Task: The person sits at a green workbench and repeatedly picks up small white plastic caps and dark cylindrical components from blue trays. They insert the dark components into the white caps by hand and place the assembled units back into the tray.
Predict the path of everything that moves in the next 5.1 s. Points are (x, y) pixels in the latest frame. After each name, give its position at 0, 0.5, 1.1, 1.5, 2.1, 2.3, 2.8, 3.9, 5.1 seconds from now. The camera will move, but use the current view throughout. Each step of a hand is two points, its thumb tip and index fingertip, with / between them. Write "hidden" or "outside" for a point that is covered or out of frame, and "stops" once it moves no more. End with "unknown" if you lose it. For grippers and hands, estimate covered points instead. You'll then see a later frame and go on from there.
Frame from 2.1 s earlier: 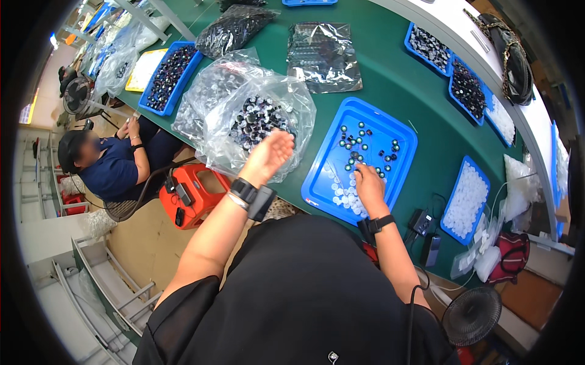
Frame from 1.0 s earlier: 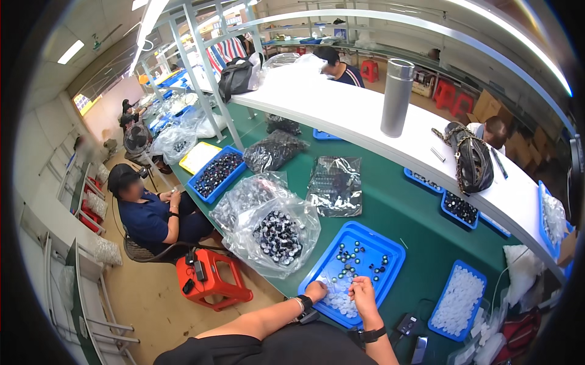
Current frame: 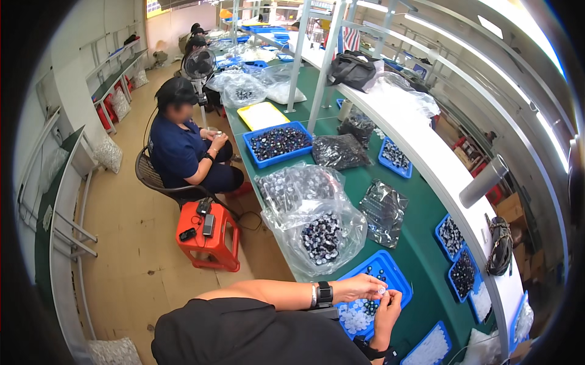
white plastic cap: (382, 291) (378, 282) (386, 287) (387, 289) (385, 291) (385, 289) (384, 289) (383, 290) (349, 281)
left hand: (383, 286)/(386, 287) (376, 276)/(382, 279) (387, 281)/(390, 286) (388, 282)/(391, 288) (387, 284)/(388, 291) (386, 282)/(388, 289) (384, 281)/(387, 288) (383, 284)/(386, 290) (348, 275)/(351, 281)
right hand: (387, 294)/(387, 295) (386, 292)/(387, 293) (389, 298)/(390, 300) (391, 298)/(392, 300) (390, 297)/(390, 298) (389, 297)/(389, 297) (389, 297)/(389, 297) (385, 296)/(385, 296) (356, 296)/(355, 297)

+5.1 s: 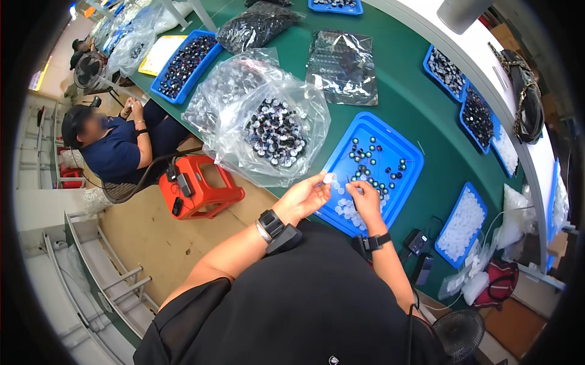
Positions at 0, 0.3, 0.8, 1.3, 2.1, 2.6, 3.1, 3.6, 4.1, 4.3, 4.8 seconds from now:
white plastic cap: (328, 178) (344, 176) (346, 176) (337, 177) (347, 180) (352, 178) (355, 181) stops
left hand: (323, 171)/(331, 177) (337, 172)/(344, 174) (340, 173)/(345, 174) (336, 174)/(336, 177) (340, 173)/(348, 177) (345, 170)/(354, 176) (348, 175)/(357, 180) stops
right hand: (348, 187)/(350, 187) (357, 194)/(357, 196) (357, 193)/(358, 195) (349, 190)/(351, 194) (357, 189)/(357, 190) (366, 190)/(366, 187) (365, 191)/(366, 192) (364, 191)/(366, 193) stops

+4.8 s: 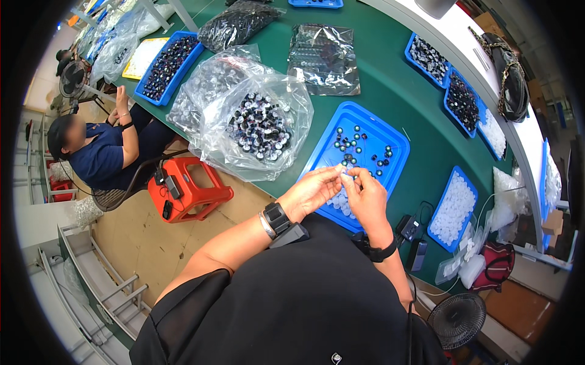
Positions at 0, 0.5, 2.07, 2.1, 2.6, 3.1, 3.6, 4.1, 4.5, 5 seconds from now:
white plastic cap: (343, 171) (343, 172) (344, 176) (344, 176) (345, 176) (345, 175) (348, 177) (357, 173) stops
dark cylindrical component: hidden hidden hidden hidden hidden hidden (367, 181) (351, 174) stops
left hand: (337, 167)/(342, 169) (337, 167)/(342, 170) (342, 176)/(345, 176) (342, 176)/(345, 175) (348, 185)/(344, 176) (348, 180)/(343, 173) (343, 172)/(349, 176) (351, 182)/(349, 173) stops
right hand: (348, 179)/(352, 178) (351, 178)/(354, 177) (349, 180)/(350, 175) (349, 180)/(350, 174) (348, 177)/(349, 177) (353, 171)/(350, 169) stops

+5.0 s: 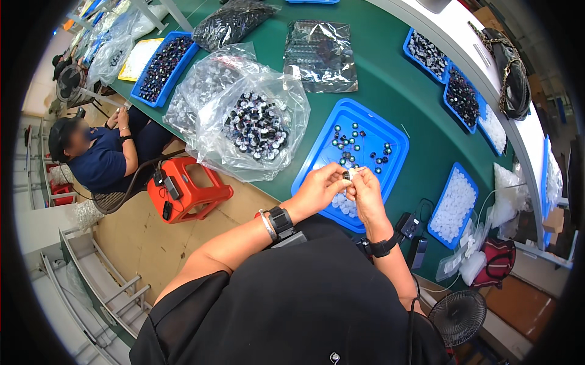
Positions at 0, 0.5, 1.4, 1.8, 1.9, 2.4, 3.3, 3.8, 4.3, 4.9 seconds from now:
white plastic cap: (353, 173) (347, 172) (345, 171) (347, 173) (345, 172) (345, 181) (342, 179) hidden hidden hidden
dark cylindrical component: (346, 175) (344, 176) (344, 177) (345, 178) (343, 177) (343, 184) (340, 182) (289, 157) hidden hidden
left hand: (349, 182)/(347, 178) (340, 167)/(345, 174) (337, 168)/(349, 177) (338, 170)/(351, 177) (337, 168)/(350, 176) (339, 173)/(347, 180) (337, 172)/(348, 180) (280, 150)/(297, 156) (318, 180)/(318, 173) (330, 175)/(329, 172)
right hand: (353, 170)/(352, 175) (352, 165)/(349, 170) (343, 182)/(351, 169) (344, 182)/(353, 173) (343, 181)/(354, 172) (342, 184)/(350, 181) (337, 186)/(344, 179) (332, 187)/(335, 181) (336, 165)/(339, 161) (351, 161)/(353, 164)

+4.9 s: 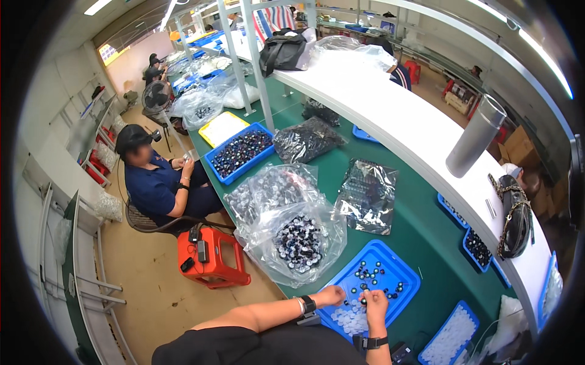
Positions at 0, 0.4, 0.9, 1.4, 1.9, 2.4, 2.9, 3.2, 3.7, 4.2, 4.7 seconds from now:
white plastic cap: hidden (364, 291) (360, 298) (359, 297) (361, 300) (363, 299) (359, 302) (361, 301) (360, 303) (359, 304) (366, 302)
dark cylindrical component: (364, 301) hidden hidden hidden hidden hidden (370, 312) (368, 312) (366, 309) (364, 306) (363, 303)
left hand: (345, 298)/(345, 296) (360, 286)/(367, 288) (356, 290)/(362, 296) (356, 290)/(361, 296) (359, 293)/(362, 299) (360, 293)/(362, 299) (359, 293)/(360, 300) (360, 294)/(360, 301) (360, 302)/(361, 302) (359, 307)/(360, 295) (362, 305)/(361, 304)
right hand: (366, 291)/(367, 294) (371, 298)/(370, 299) (366, 310)/(367, 310) (364, 308)/(365, 308) (365, 306)/(365, 307) (365, 305)/(368, 306) (365, 306)/(367, 307) (364, 305)/(367, 306) (364, 306)/(364, 305) (358, 304)/(361, 301) (369, 300)/(371, 302)

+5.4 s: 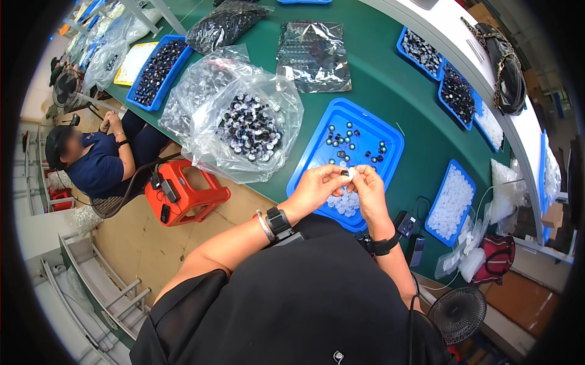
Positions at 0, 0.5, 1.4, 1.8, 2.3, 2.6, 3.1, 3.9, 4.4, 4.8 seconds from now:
dark cylindrical component: (345, 172) (345, 177) (342, 178) (290, 165) hidden hidden hidden hidden hidden hidden
dark cylindrical component: hidden hidden hidden hidden hidden hidden (353, 192) (365, 194) (374, 197) (373, 197)
left hand: (347, 180)/(347, 176) (347, 180)/(348, 179) (336, 170)/(347, 179) (282, 157)/(294, 164) (318, 183)/(317, 179) (320, 187)/(320, 181) (344, 178)/(351, 175) (349, 167)/(356, 165) (342, 171)/(349, 169) (342, 171)/(351, 171)
right hand: (352, 171)/(351, 173) (351, 174)/(354, 177) (338, 184)/(344, 177) (326, 192)/(330, 186) (327, 164)/(330, 161) (332, 173)/(338, 175) (345, 178)/(345, 179) (363, 184)/(361, 185) (359, 187)/(361, 189) (359, 189)/(360, 190)

